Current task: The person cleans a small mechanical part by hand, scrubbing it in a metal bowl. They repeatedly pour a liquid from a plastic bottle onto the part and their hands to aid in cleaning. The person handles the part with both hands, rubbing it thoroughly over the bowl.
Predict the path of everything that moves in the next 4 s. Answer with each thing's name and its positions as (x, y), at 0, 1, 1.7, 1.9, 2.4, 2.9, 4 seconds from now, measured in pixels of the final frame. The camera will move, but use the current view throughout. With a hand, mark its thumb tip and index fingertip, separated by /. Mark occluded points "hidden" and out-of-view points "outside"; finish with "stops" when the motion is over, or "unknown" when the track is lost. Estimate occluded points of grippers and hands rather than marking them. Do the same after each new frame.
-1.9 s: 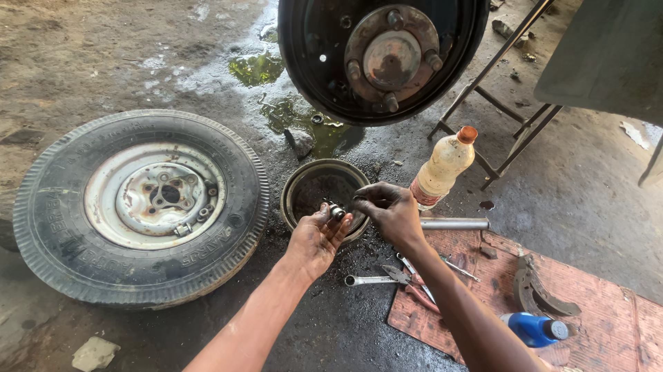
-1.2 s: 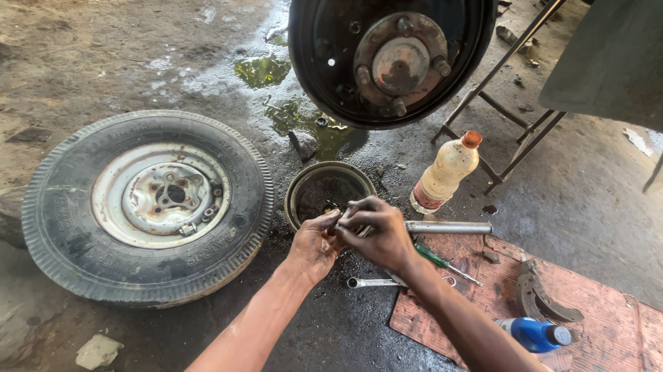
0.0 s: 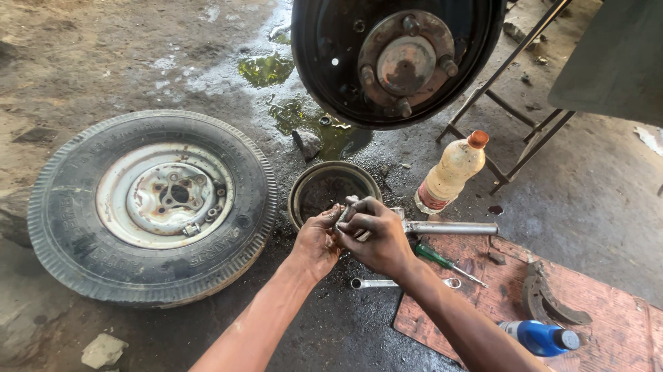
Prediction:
small metal cylindrical piston: (335, 228) (336, 216) (337, 221) (334, 223) (333, 219) (332, 216) (335, 209)
thin metal pick: (343, 215) hidden (352, 202) (348, 204) (346, 198) hidden hidden
left hand: (335, 207)/(345, 205) (333, 208)/(344, 203) (337, 204)/(343, 204) (334, 205)/(340, 205) (330, 204)/(334, 205) (330, 199)/(333, 188) (330, 209)/(331, 192)
right hand: (340, 234)/(345, 229) (348, 217)/(348, 211) (346, 224)/(343, 212) (344, 229)/(339, 220) (339, 225)/(337, 216) (337, 224)/(335, 218) (342, 226)/(341, 221)

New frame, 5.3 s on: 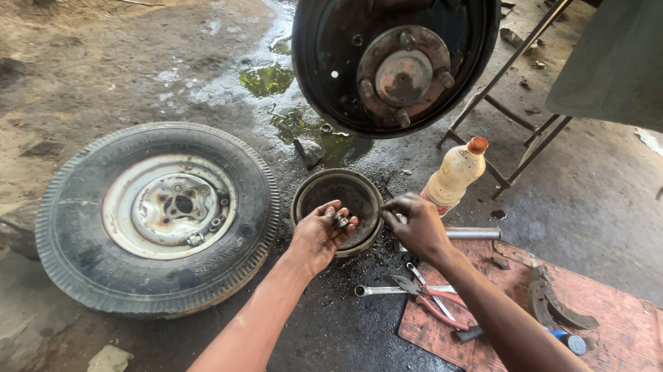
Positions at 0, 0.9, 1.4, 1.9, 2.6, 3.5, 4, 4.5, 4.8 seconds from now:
small metal cylindrical piston: (340, 221) (349, 214) (355, 216) (346, 220) stops
thin metal pick: hidden (396, 198) hidden hidden hidden hidden hidden (365, 222) (365, 221)
left hand: (327, 209)/(339, 203) (340, 200)/(359, 210) (351, 202)/(353, 218) (348, 204)/(345, 221) (341, 205)/(346, 219) (342, 210)/(345, 219) (344, 211)/(345, 219) (342, 206)/(342, 217) (346, 214)/(346, 215)
right hand: (386, 216)/(383, 211) (386, 204)/(386, 203) (362, 207)/(357, 207) (356, 225)/(352, 213) (360, 217)/(357, 203) (361, 223)/(355, 209) (361, 229)/(352, 219) (355, 225)/(349, 214) (357, 223)/(350, 213)

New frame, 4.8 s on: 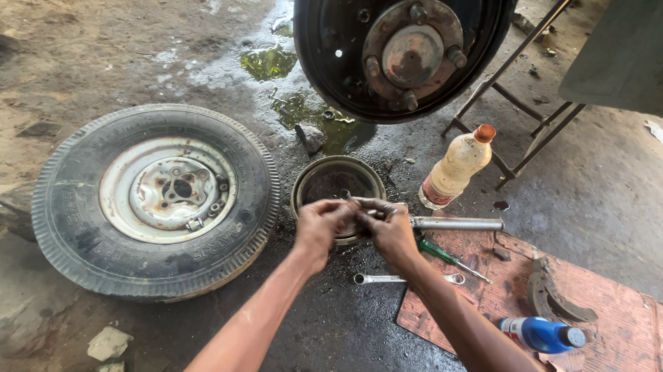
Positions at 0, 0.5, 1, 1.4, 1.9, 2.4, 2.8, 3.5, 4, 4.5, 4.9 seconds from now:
small metal cylindrical piston: (352, 210) (350, 221) (343, 213) (345, 212) (347, 211) (350, 208) (348, 208) (346, 201) (344, 203) (344, 201) (334, 194)
thin metal pick: (371, 213) hidden hidden hidden hidden hidden hidden hidden hidden hidden (416, 201)
left hand: (351, 205)/(351, 206) (362, 231)/(353, 217) (353, 218)/(344, 205) (356, 220)/(346, 204) (357, 217)/(346, 203) (362, 217)/(349, 202) (356, 220)/(350, 199) (356, 215)/(349, 197) (357, 216)/(348, 198) (350, 213)/(349, 194) (334, 190)/(339, 189)
right hand: (362, 214)/(355, 204) (367, 217)/(351, 210) (352, 216)/(346, 205) (356, 216)/(355, 206) (359, 215)/(357, 208) (365, 212)/(359, 202) (357, 213)/(353, 200) (360, 210)/(355, 200) (358, 212)/(353, 200) (360, 205)/(354, 200) (380, 200)/(375, 201)

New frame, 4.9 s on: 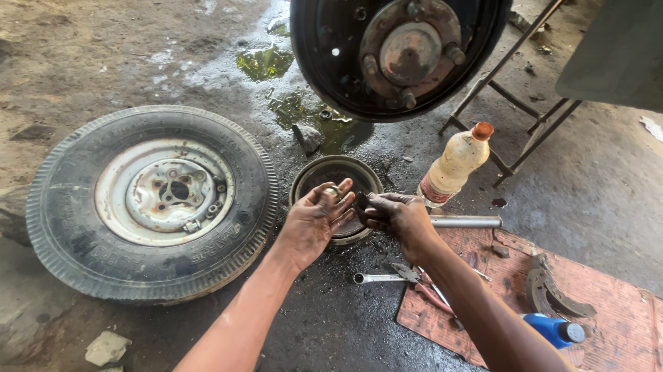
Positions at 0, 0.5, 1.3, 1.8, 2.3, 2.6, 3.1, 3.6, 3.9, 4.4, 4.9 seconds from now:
small metal cylindrical piston: (330, 194) (326, 196) (345, 214) (350, 216) (356, 213) (358, 212) (352, 212) (354, 211) (350, 209) (347, 216) (346, 222)
plastic bottle with red label and orange cap: (454, 165) (454, 165) (456, 174) (487, 159) (470, 160) (476, 158) (480, 151) (480, 152) (479, 154) (482, 156) (486, 158)
left hand: (331, 191)/(335, 189) (317, 184)/(322, 195) (336, 205)/(350, 205) (339, 209)/(356, 202) (347, 209)/(369, 202) (347, 208)/(371, 200) (341, 206)/(354, 203) (345, 207)/(367, 205) (345, 204)/(367, 200) (349, 211)/(372, 208) (340, 206)/(347, 211)
right hand: (376, 200)/(371, 201) (425, 195)/(418, 187) (473, 163)/(446, 158) (464, 167)/(470, 146) (463, 152)/(452, 155) (452, 164)/(456, 142) (445, 174)/(458, 140) (443, 173)/(462, 134) (439, 178)/(459, 137) (435, 183)/(459, 135) (438, 183)/(458, 135)

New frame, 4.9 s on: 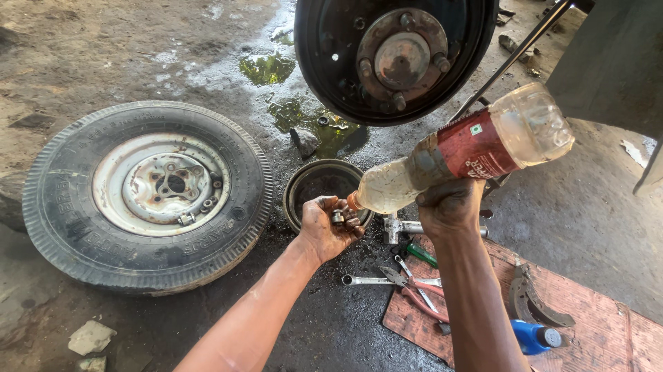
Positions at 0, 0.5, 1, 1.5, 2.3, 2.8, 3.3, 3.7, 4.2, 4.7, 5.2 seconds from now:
small metal cylindrical piston: (338, 217) (338, 218) (335, 216) (332, 213) (332, 209) (338, 201) (339, 189) (340, 179) (328, 184) (250, 192) (219, 192)
plastic bottle with red label and orange cap: (466, 151) (460, 154) (463, 151) (469, 155) (458, 154) (463, 153) (472, 164) (458, 174) (454, 179) (444, 186) (444, 184)
left hand: (332, 202)/(339, 206) (338, 208)/(344, 208) (346, 206)/(353, 210) (330, 199)/(337, 205) (326, 193)/(339, 204) (333, 187)/(348, 193) (352, 170)/(358, 169) (348, 187)/(357, 184) (338, 190)/(335, 177) (257, 197)/(259, 192) (218, 197)/(224, 189)
right hand: (425, 178)/(445, 135) (419, 184)/(439, 137) (425, 175)/(447, 138) (432, 175)/(449, 139) (418, 177)/(438, 139) (428, 174)/(453, 137) (462, 157)/(475, 152) (468, 171)/(459, 167) (471, 178)/(455, 171) (465, 183)/(444, 170) (463, 178)/(440, 171)

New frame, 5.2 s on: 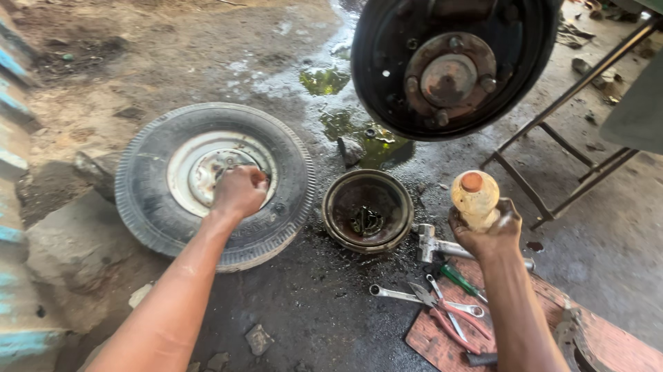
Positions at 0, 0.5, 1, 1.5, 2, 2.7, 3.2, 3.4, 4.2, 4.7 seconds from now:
small metal cylindrical piston: (260, 184) (246, 204) stops
plastic bottle with red label and orange cap: (478, 205) (506, 212) (507, 208) (509, 205) (505, 212) (503, 207) (505, 200) (502, 201) (496, 201) (496, 201)
round metal bowl (brake drum): (368, 211) (364, 212) (367, 190) (354, 239) (317, 279) stops
small metal pin: hidden hidden hidden hidden (373, 214) (373, 200) (373, 192) (364, 208) (359, 210) (355, 207)
left hand: (258, 187)/(265, 181) (351, 256)/(358, 243) (360, 202)/(366, 194) (343, 259)/(344, 257) (284, 285)/(288, 287) (370, 226)/(377, 212) (375, 206)/(374, 198) (360, 184)/(361, 189) (345, 184)/(349, 199) (356, 195)/(354, 199)
right hand: (499, 200)/(476, 191) (535, 211)/(515, 191) (549, 212)/(521, 196) (563, 212)/(526, 202) (560, 202)/(516, 196) (548, 198)/(517, 190) (544, 194)/(510, 184) (536, 204)/(504, 191) (433, 246)/(439, 244) (415, 236)/(419, 231)

